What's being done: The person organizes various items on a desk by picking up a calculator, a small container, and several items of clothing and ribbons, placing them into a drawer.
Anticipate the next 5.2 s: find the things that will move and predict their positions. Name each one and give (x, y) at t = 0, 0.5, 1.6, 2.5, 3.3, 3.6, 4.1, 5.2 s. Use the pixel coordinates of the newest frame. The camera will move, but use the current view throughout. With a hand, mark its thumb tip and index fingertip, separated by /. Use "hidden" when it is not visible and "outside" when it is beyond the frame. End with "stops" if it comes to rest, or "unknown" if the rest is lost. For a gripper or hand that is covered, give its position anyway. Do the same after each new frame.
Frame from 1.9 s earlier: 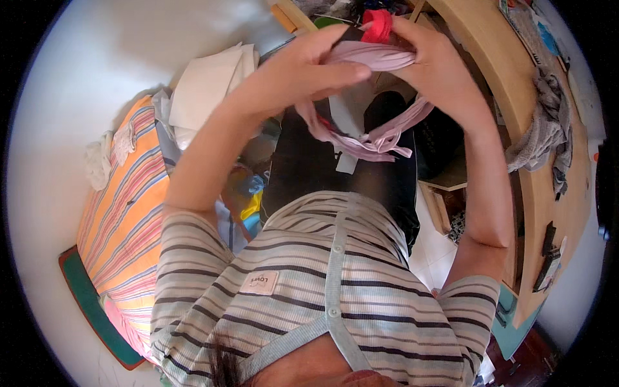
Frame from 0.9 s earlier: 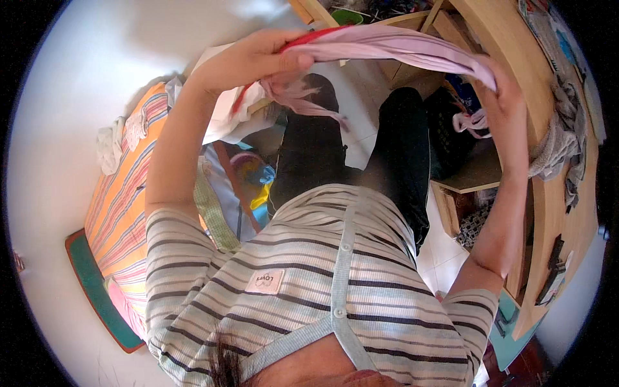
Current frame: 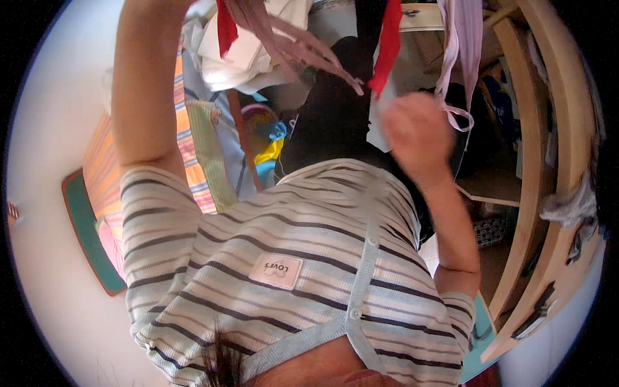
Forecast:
bundle of pink, red and black ribbons: (387, 34) (367, 25) (405, 29) (411, 56) (394, 71) (388, 66) (359, 78) (350, 94)
right hand: (383, 119)/(388, 93) (395, 97)/(390, 87) (438, 68)/(424, 63) (421, 57)/(420, 39) (421, 88)/(410, 77) (412, 88)/(397, 73) (376, 99)/(379, 91) (359, 114)/(357, 101)

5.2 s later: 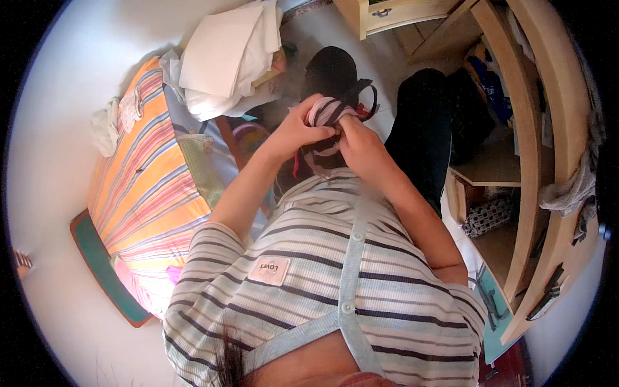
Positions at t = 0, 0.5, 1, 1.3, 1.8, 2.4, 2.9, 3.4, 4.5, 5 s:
bundle of pink, red and black ribbons: (331, 111) (345, 114) (349, 128) (362, 136) (359, 149) (360, 138) (361, 144) (370, 148) (405, 136) outside
left hand: (336, 128)/(336, 105) (341, 124)/(331, 103) (339, 116)/(344, 104) (364, 145)/(370, 115) (358, 155)/(373, 128) (367, 139)/(380, 112) (370, 146)/(381, 120) (372, 153)/(382, 123) (377, 144)/(386, 96) unknown
right hand: (343, 130)/(339, 116) (351, 128)/(349, 115) (357, 139)/(348, 119) (367, 139)/(369, 116) (369, 153)/(370, 131) (382, 139)/(379, 123) (385, 144)/(375, 128) (384, 157)/(383, 132) (434, 164)/(461, 90) (329, 80)/(315, 70)

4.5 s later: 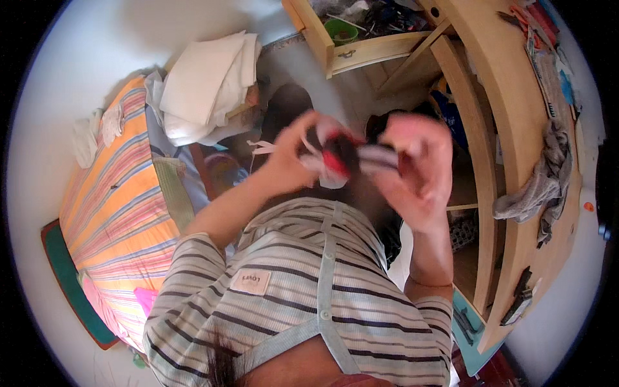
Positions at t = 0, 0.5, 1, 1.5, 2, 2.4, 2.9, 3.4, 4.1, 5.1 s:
bundle of pink, red and black ribbons: (340, 157) outside (377, 16) outside (415, 16) (415, 18) (415, 18) (415, 18) hidden hidden
wooden drawer with plastic bags and green cup: (366, 24) (366, 24) (366, 24) (366, 24) (366, 24) (366, 24) (366, 24) (362, 4) (385, 10) (391, 0)
right hand: (377, 183)/(397, 120) (293, 116)/(282, 106) (361, 29)/(348, 31) (374, 142)/(378, 126) (367, 153)/(367, 137) (370, 158)/(370, 144) (393, 164)/(404, 146) (390, 164)/(398, 148) (393, 168)/(400, 150) (397, 170)/(403, 154)

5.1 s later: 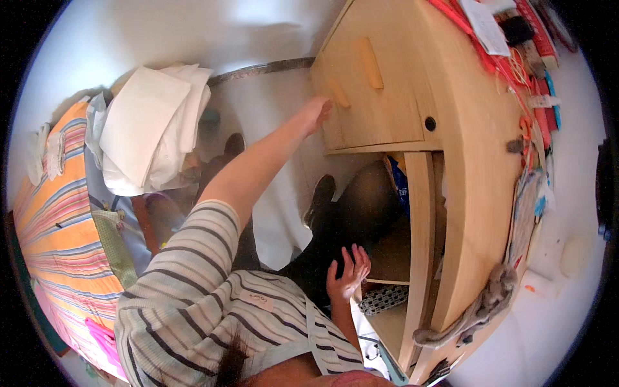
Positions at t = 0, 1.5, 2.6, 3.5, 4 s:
wooden drawer with thread spools: (337, 97) (336, 93) (310, 98) (303, 93) (303, 93)
white thread spool with green core: hidden hidden (314, 133) (314, 132) (417, 254)
left hand: (327, 94)/(333, 96) (323, 87)/(329, 95) (248, 81)/(251, 86) (279, 72)/(279, 63) (293, 86)/(303, 87)
right hand: (336, 259)/(344, 246) (331, 256)/(340, 242) (338, 238)/(345, 227) (338, 133)/(347, 119) (450, 288)/(487, 285)

